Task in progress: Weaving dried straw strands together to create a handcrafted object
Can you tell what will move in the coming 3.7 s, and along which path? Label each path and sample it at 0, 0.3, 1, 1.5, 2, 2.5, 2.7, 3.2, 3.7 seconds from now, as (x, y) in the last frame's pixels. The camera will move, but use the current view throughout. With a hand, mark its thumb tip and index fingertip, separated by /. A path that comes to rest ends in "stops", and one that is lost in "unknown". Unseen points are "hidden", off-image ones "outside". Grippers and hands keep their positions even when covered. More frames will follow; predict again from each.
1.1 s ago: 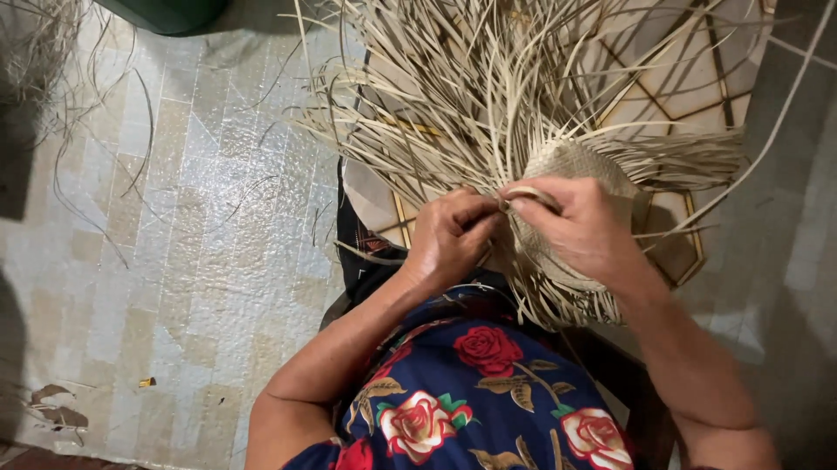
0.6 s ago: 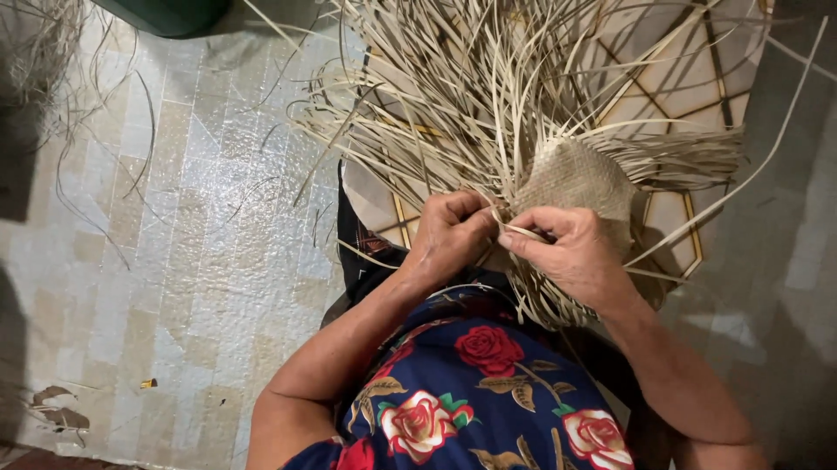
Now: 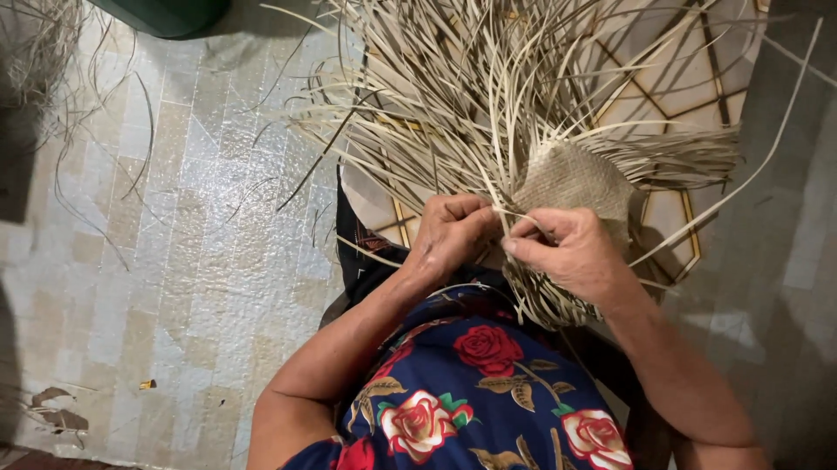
woven straw piece with loose strands: (555, 183) (556, 182) (556, 175) (553, 170) (563, 187) (562, 188) (561, 188) (563, 187) (572, 187)
left hand: (500, 214)/(497, 231) (508, 209)/(502, 221) (514, 224)/(507, 223) (509, 222)/(506, 222) (516, 210)/(507, 218) (508, 210)/(508, 213) (504, 204)/(500, 212) (514, 202)/(503, 212) (534, 209)/(521, 208)
right hand: (505, 248)/(508, 242) (522, 263)/(537, 259) (536, 220)/(528, 213) (510, 215)/(512, 206) (617, 209)/(647, 193) (540, 277)/(556, 276) (629, 287)/(613, 286) (530, 282)/(549, 281) (543, 276)/(529, 250)

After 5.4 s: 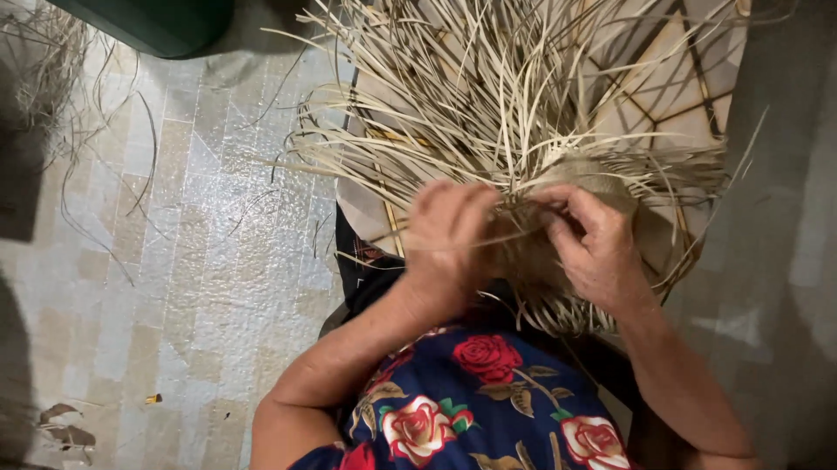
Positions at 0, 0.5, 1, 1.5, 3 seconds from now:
left hand: (514, 221)/(507, 197) (495, 227)/(496, 225) (493, 219)/(492, 211) (506, 214)/(509, 221) (497, 218)/(502, 220)
right hand: (535, 211)/(531, 194) (508, 218)/(505, 210) (494, 196)/(500, 195) (509, 237)/(499, 233) (508, 229)/(512, 225)

